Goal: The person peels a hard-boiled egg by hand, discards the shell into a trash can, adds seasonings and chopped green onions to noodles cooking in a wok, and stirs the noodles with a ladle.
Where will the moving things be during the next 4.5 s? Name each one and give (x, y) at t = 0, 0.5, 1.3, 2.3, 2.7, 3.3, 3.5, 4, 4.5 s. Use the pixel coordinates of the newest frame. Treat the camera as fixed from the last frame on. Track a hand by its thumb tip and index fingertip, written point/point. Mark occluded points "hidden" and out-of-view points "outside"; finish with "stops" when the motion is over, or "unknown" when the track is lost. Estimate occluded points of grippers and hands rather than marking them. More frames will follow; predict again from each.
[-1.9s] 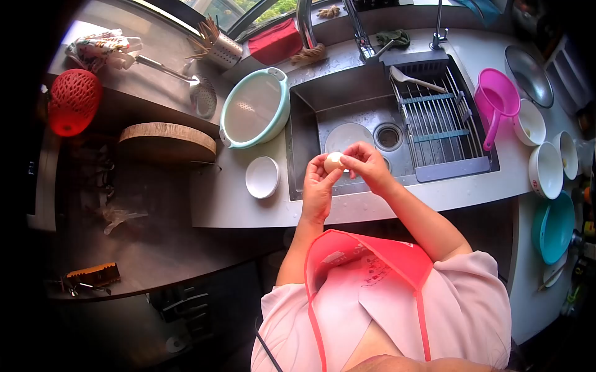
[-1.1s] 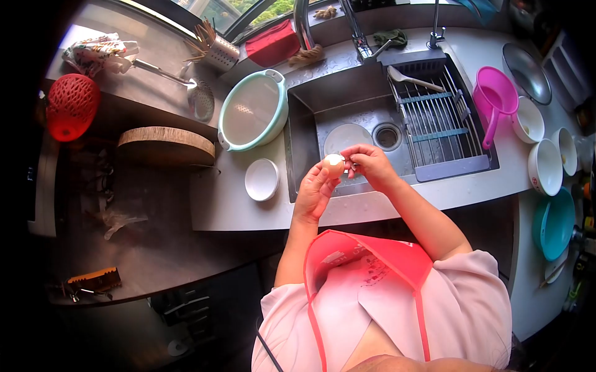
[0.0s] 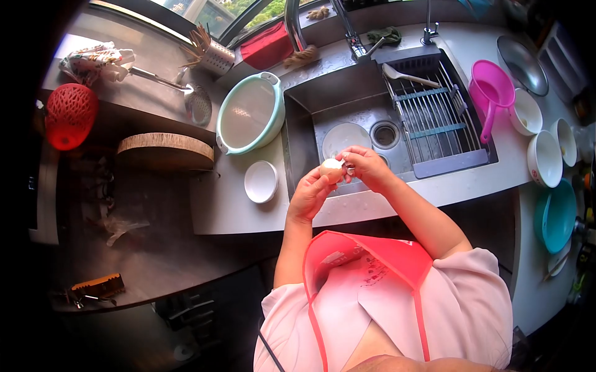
left hand: (326, 175)/(336, 165) (324, 169)/(337, 161) (323, 165)/(331, 159) (329, 170)/(338, 164) (326, 170)/(337, 164) (329, 166)/(344, 162) (331, 166)/(345, 163) (337, 170)/(341, 161) (337, 169)/(338, 160)

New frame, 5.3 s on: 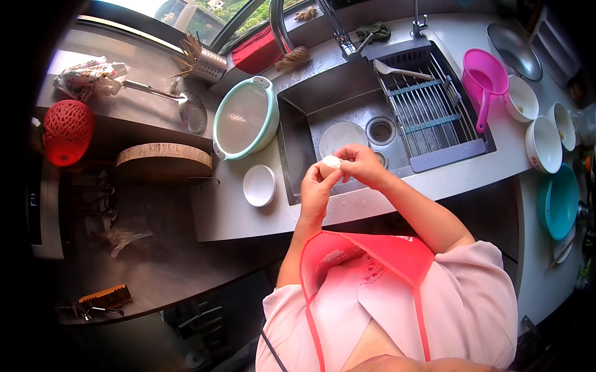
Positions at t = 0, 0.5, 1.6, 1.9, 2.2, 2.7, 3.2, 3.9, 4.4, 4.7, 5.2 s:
eggshell pieces: (350, 169) (352, 169) (347, 166) (351, 172) (351, 173) (347, 167) (346, 156) (351, 159) (348, 170) stops
right hand: (336, 162)/(333, 160) (348, 161)/(345, 159) (347, 157)/(342, 156) (341, 156)/(337, 158) (339, 160)/(336, 161) (347, 154)/(341, 156) (343, 159)/(339, 158) (348, 162)/(342, 160) (341, 161)/(337, 161) stops

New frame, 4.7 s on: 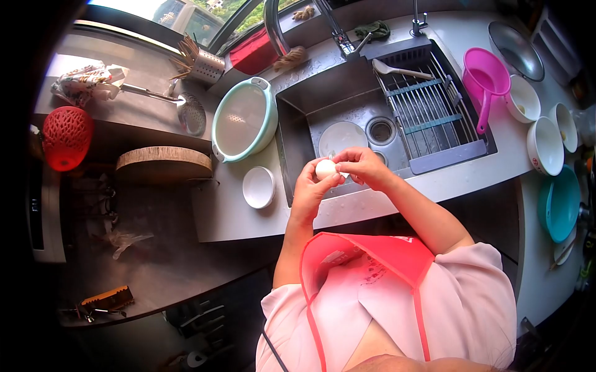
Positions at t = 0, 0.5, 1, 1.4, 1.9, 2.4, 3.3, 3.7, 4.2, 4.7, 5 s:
right hand: (339, 166)/(334, 164) (341, 163)/(336, 160) (341, 164)/(335, 163) (338, 161)/(333, 162) (339, 160)/(334, 165) (345, 158)/(344, 162) (344, 160)/(340, 163) (351, 153)/(346, 155) (343, 161)/(338, 163) (347, 158)/(342, 162) (349, 156)/(343, 159)

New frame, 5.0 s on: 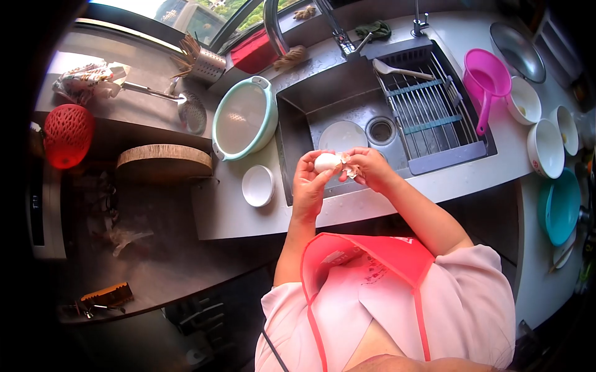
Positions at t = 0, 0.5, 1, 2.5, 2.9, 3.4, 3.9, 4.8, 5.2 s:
hard-boiled egg: (327, 163) (324, 166) (309, 171) (306, 218) (325, 219) (317, 213) (298, 207) (238, 68) (250, 49)
eggshell pieces: (350, 170) (344, 173) (332, 168) (273, 172) hidden hidden hidden hidden hidden
left hand: (330, 169)/(321, 152) (333, 169)/(324, 154) (308, 174)/(301, 163) (304, 221)/(303, 219) (324, 221)/(324, 221) (316, 215)/(314, 214) (296, 208)/(294, 208) (235, 69)/(234, 67) (246, 48)/(244, 51)
right hand: (347, 156)/(341, 159) (334, 160)/(332, 160) (326, 155)/(323, 160) (268, 170)/(272, 172) (299, 178)/(295, 176) (299, 175)/(297, 175) (272, 155)/(274, 169) outside (260, 12)/(263, 14)

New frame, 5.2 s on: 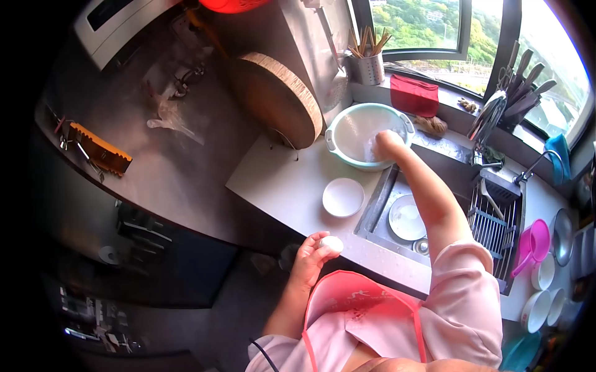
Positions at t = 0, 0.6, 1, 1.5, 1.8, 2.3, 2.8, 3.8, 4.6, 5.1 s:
hard-boiled egg: (331, 245) (380, 209) (413, 222) (457, 246) (503, 283) (533, 312) (551, 326) hidden hidden hidden
left hand: (328, 248)/(327, 233) (378, 218)/(381, 198) (412, 224)/(414, 212) (459, 247)/(458, 243) (506, 287)/(503, 280) (532, 316)/(533, 307) (544, 335)/(557, 320) unknown
right hand: (379, 147)/(380, 148) (418, 217)/(421, 207) (414, 231)/(420, 217) (457, 255)/(463, 244) (502, 289)/(507, 278) (532, 317)/(532, 311) (551, 330)/(551, 320) unknown

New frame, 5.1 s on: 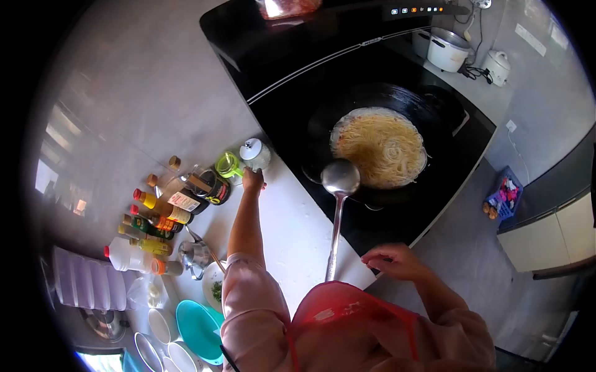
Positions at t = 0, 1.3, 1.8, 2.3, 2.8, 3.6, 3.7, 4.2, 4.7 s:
glass salt jar: (256, 156) (286, 282) (276, 284) (264, 282) (258, 282) (269, 280) (271, 277) (291, 261) (305, 247)
salt jar lid: (250, 149) (290, 256) (284, 265) (277, 276) (268, 289) hidden hidden hidden hidden
small white plastic spoon: hidden (285, 284) (280, 290) (260, 303) (259, 301) (268, 290) (270, 289) (380, 171) (361, 208)
left hand: (261, 168)/(254, 169) (286, 300)/(291, 303) (285, 304)/(286, 310) (276, 304)/(277, 310) (271, 306)/(270, 312) (280, 301)/(278, 309) (281, 300)/(279, 307) (292, 286)/(293, 292) (307, 273)/(303, 278)
right hand: (371, 264)/(364, 258) (295, 255)/(298, 249) (274, 291)/(267, 289) (271, 299)/(267, 295) (270, 298)/(268, 295) (283, 286)/(279, 283) (287, 285)/(283, 282) (404, 169)/(399, 166) (391, 203)/(384, 199)

